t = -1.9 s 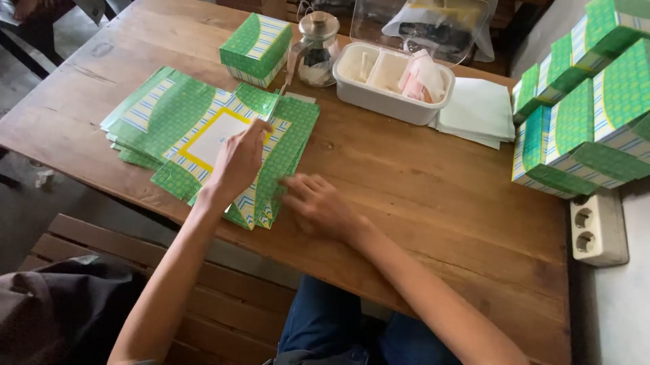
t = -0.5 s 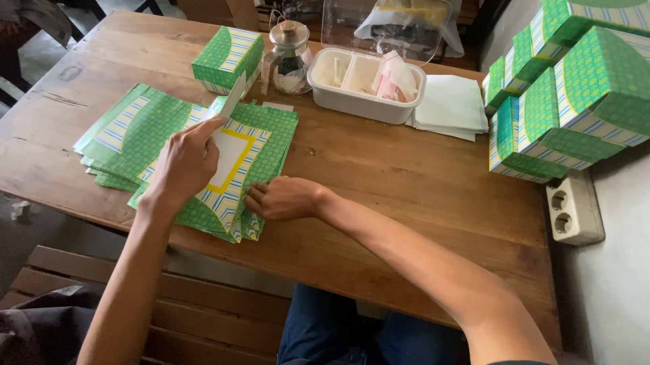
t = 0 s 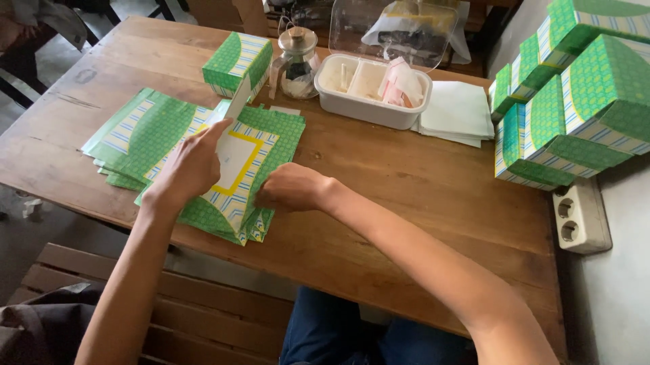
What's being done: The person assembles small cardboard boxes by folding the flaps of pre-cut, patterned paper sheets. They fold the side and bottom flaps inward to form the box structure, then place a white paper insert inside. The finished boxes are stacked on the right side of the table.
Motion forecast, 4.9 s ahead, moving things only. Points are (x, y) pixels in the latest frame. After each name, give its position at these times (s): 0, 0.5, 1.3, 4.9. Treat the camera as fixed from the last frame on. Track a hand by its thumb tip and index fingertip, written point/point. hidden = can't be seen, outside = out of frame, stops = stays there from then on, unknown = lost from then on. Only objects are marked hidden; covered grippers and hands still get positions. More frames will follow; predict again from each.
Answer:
green patterned box sheet with white back: (223, 170) (221, 160) (307, 209) (406, 238)
green patterned box sheet with yellow frame: (177, 145) (162, 145) (179, 150) (196, 154)
left hand: (212, 157)/(227, 124) (205, 175)/(226, 137) (221, 165)/(242, 125) (423, 316)/(425, 279)
right hand: (268, 196)/(276, 205) (260, 189)/(250, 188) (420, 293)/(385, 262) (469, 342)/(454, 340)

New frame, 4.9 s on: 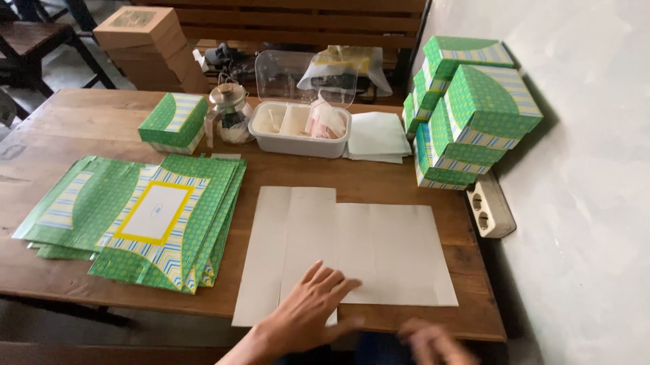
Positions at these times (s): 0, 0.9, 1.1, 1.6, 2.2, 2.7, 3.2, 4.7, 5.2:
left hand: (363, 321)/(361, 286) (390, 320)/(385, 274) (416, 300)/(384, 267) (421, 302)/(425, 268) (419, 303)/(422, 268) (420, 302)/(420, 267) (420, 300)/(414, 259) (416, 299)/(418, 262) (417, 301)/(424, 266)
right hand: (414, 337)/(403, 339) (436, 300)/(448, 280) (428, 298)/(447, 272) (431, 298)/(448, 275) (431, 258)/(444, 236) (423, 297)/(447, 264) (434, 312)/(447, 282) (445, 300)/(434, 275) (430, 302)/(430, 272)

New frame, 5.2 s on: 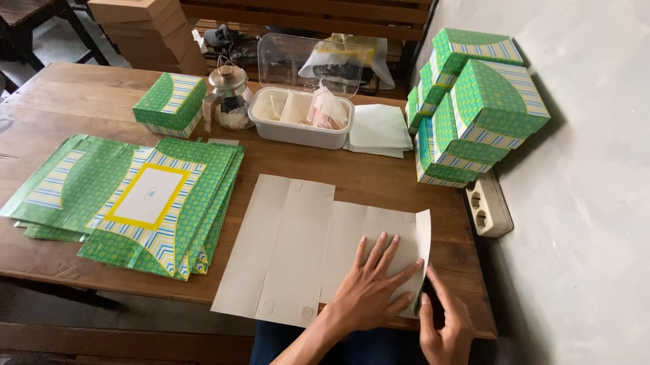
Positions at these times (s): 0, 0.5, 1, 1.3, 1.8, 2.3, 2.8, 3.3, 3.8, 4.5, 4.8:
left hand: (413, 296)/(422, 263) (412, 296)/(418, 257) (411, 302)/(421, 267) (413, 300)/(417, 262) (409, 291)/(410, 257) (415, 284)/(420, 255) (413, 287)/(413, 251) stops
right hand: (426, 298)/(428, 269) (421, 297)/(419, 272) (422, 297)/(424, 269) (438, 296)/(437, 270) (430, 295)/(424, 268) (411, 306)/(403, 287) (448, 307)/(440, 289) (427, 312)/(422, 292) (419, 289)/(436, 256) (412, 246)/(437, 217) (411, 239)/(438, 210)

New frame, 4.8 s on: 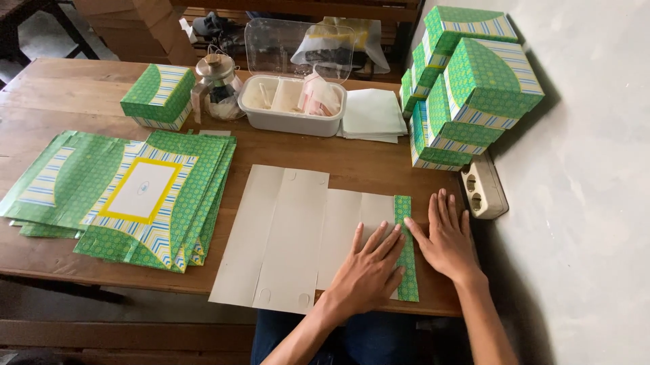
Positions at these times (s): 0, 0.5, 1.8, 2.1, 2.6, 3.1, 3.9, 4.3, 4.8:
right hand: (407, 224)/(434, 194) (410, 225)/(433, 201) (418, 269)/(436, 239) (418, 255)/(434, 226) (415, 227)/(432, 203) (413, 210)/(432, 189) (415, 281)/(427, 254) (405, 297)/(415, 269) (402, 264)/(411, 239)

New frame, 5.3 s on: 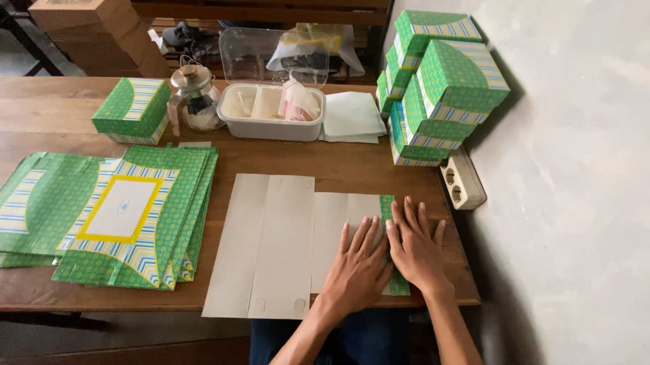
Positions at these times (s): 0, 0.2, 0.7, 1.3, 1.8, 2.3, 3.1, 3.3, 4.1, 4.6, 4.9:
green patterned box sheet with white back: (307, 244) (306, 246) (307, 245) (307, 246) (310, 246) (302, 244) (308, 259) (308, 247) stops
left hand: (393, 264)/(391, 228) (390, 271)/(391, 234) (396, 265)/(388, 228) (392, 263)/(385, 225) (366, 270)/(372, 250) (254, 324)/(255, 296) (149, 237)/(153, 238) (196, 174)/(199, 156) (393, 275)/(392, 233) (387, 272)/(387, 239) (373, 267)/(382, 219)
right hand: (388, 224)/(393, 201) (388, 238)/(393, 212) (396, 307)/(403, 275) (394, 237)/(391, 211) (410, 246)/(385, 238) (405, 234)/(400, 228) (439, 249)/(448, 235) (434, 243)/(440, 227) (408, 239)/(404, 231) (395, 246)/(387, 229) (382, 252)/(371, 245)

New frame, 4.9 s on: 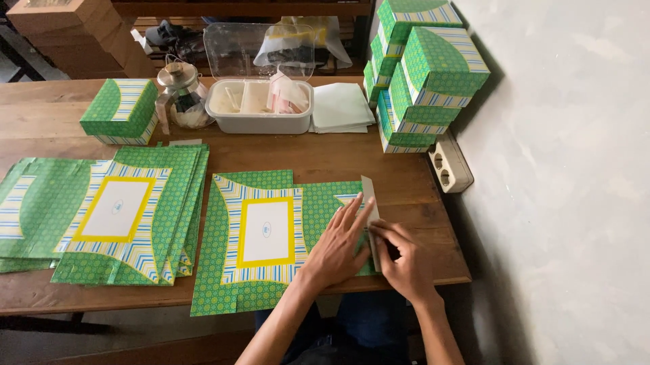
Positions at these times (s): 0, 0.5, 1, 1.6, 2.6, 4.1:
left hand: (366, 250)/(373, 203) (381, 248)/(371, 212) (377, 244)/(370, 212) (375, 248)/(371, 214) (370, 246)/(368, 213) (369, 244)/(368, 213)
right hand: (374, 235)/(364, 229) (385, 264)/(382, 240) (380, 264)/(377, 237) (372, 211)/(367, 192) (385, 278)/(383, 247) (377, 264)/(376, 234)

